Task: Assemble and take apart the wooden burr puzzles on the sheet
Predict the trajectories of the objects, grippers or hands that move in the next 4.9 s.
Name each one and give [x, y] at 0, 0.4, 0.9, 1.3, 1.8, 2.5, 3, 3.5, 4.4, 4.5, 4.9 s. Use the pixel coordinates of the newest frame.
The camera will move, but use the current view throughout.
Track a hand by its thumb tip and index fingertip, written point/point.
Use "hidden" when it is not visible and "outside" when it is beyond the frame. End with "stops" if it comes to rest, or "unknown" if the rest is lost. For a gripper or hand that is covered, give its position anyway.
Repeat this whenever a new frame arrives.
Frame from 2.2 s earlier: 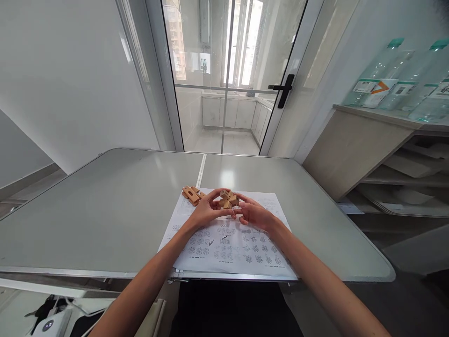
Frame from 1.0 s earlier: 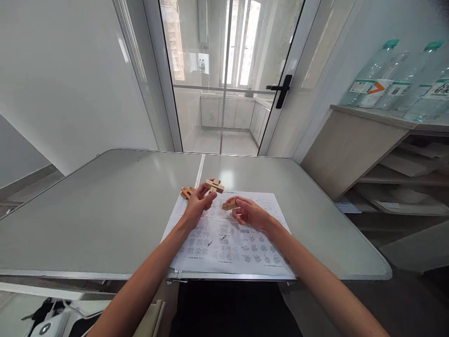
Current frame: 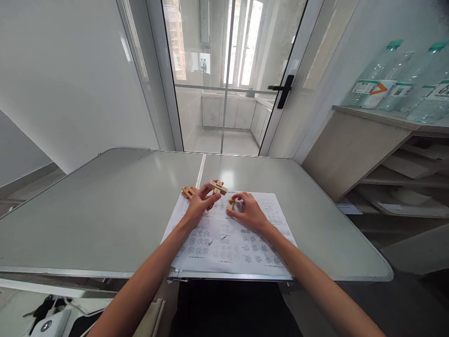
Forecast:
light notched wooden puzzle bar: [218, 187] [227, 196] stops
light notched wooden puzzle bar: [217, 187] [224, 199] [226, 202] stops
left hand: [221, 194]/[219, 182] [230, 207]/[227, 189] stops
right hand: [229, 211]/[231, 200] [229, 205]/[230, 199] [231, 204]/[230, 201] stops

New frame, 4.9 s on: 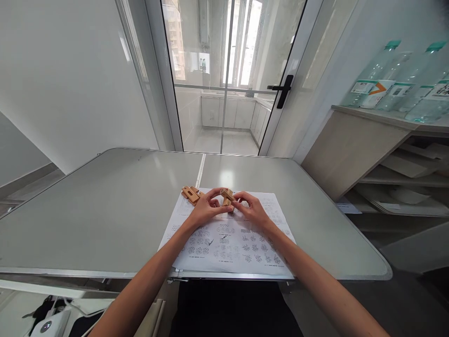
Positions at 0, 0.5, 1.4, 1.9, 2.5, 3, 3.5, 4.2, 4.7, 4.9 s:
light notched wooden puzzle bar: [228, 196] [232, 196] [233, 196] [232, 196] [237, 186] [243, 186] [243, 198] [231, 205] stops
light notched wooden puzzle bar: [227, 201] [227, 201] [228, 201] [228, 200] [225, 198] [221, 198] [222, 201] [222, 209] stops
left hand: [232, 209]/[229, 192] [232, 210]/[229, 192] [231, 210]/[230, 192] [231, 210]/[229, 191] [230, 207]/[226, 191] [229, 206]/[221, 190] [228, 210]/[223, 193] [229, 218]/[230, 197] [230, 219]/[231, 199] [230, 219]/[232, 201]
right hand: [232, 201]/[232, 202] [238, 198]/[237, 206] [238, 199]/[238, 206] [238, 199]/[238, 206] [243, 191]/[241, 199] [245, 189]/[247, 195] [245, 200]/[250, 204] [236, 210]/[241, 213] stops

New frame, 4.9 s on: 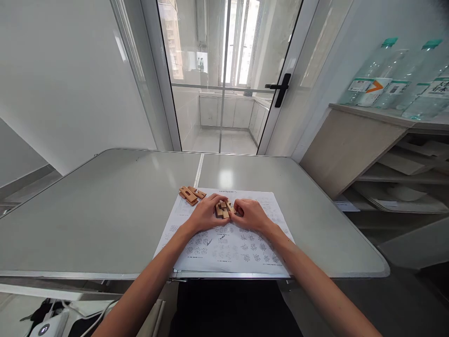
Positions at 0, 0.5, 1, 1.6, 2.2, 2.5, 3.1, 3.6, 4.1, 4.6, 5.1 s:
light notched wooden puzzle bar: [224, 211] [224, 211] [224, 212] [224, 211] [185, 204] [174, 207] [180, 205] stops
light notched wooden puzzle bar: [229, 208] [229, 209] [229, 209] [229, 210] [190, 201] [179, 203] [185, 202] stops
light notched wooden puzzle bar: [220, 211] [219, 212] [219, 212] [219, 212] [179, 206] [169, 210] [175, 209] stops
left hand: [228, 219]/[230, 201] [228, 218]/[230, 204] [228, 217]/[230, 204] [231, 219]/[230, 204] [194, 207]/[185, 192] [182, 208]/[173, 197] [187, 206]/[178, 198] [215, 204]/[214, 196] [227, 213]/[225, 214] stops

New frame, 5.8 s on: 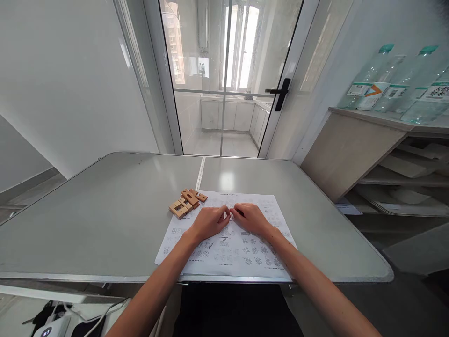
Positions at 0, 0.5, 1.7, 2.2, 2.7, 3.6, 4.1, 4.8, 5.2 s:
left hand: [228, 217]/[226, 219] [228, 216]/[226, 218] [228, 216]/[226, 219] [228, 216]/[225, 219] [228, 216]/[226, 219] [223, 207]/[223, 207] [217, 206]/[214, 196] [216, 206]/[212, 196] [218, 206]/[217, 199]

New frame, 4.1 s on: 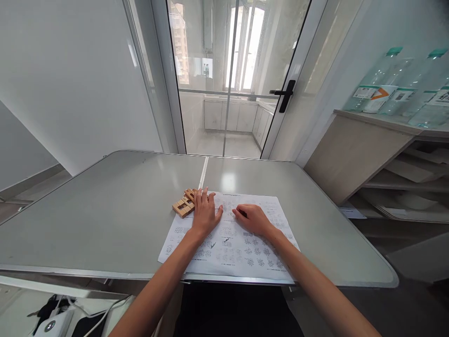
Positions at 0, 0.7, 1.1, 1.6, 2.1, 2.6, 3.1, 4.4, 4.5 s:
flat slotted wooden puzzle piece: [191, 196] [191, 196] [197, 194] [218, 196] [224, 203] [223, 204] [226, 204] stops
flat slotted wooden puzzle piece: [201, 195] [199, 194] [202, 193] [223, 196] [230, 205] [230, 208] [234, 210] stops
left hand: [220, 205]/[217, 196] [219, 205]/[215, 196] [221, 206]/[219, 199] [231, 215]/[234, 208] [235, 212]/[232, 195] [211, 208]/[218, 193] [220, 208]/[222, 195] [226, 206]/[225, 196] [227, 207]/[225, 196]
right hand: [234, 210]/[245, 219] [235, 210]/[245, 219] [235, 210]/[245, 219] [235, 210]/[243, 220] [235, 210]/[243, 219] [231, 214]/[233, 199] [230, 219]/[230, 197] stops

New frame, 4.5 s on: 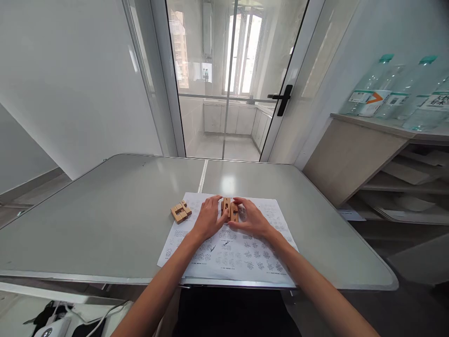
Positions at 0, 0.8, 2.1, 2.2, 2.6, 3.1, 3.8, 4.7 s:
flat slotted wooden puzzle piece: [227, 207] [226, 207] [224, 203] [223, 200] [228, 196] [228, 197] [228, 198] [230, 200]
flat slotted wooden puzzle piece: [234, 213] [241, 198] [239, 202] [236, 202] stops
left hand: [227, 210]/[225, 199] [228, 211]/[220, 208] [222, 202]/[221, 203] [220, 200]/[219, 201] [225, 200]/[222, 202] [227, 204]/[230, 194] [227, 206]/[230, 194] [228, 208]/[233, 197]
right hand: [230, 223]/[232, 200] [243, 207]/[242, 190] [240, 200]/[245, 210] [238, 204]/[241, 211] [236, 207]/[234, 212] stops

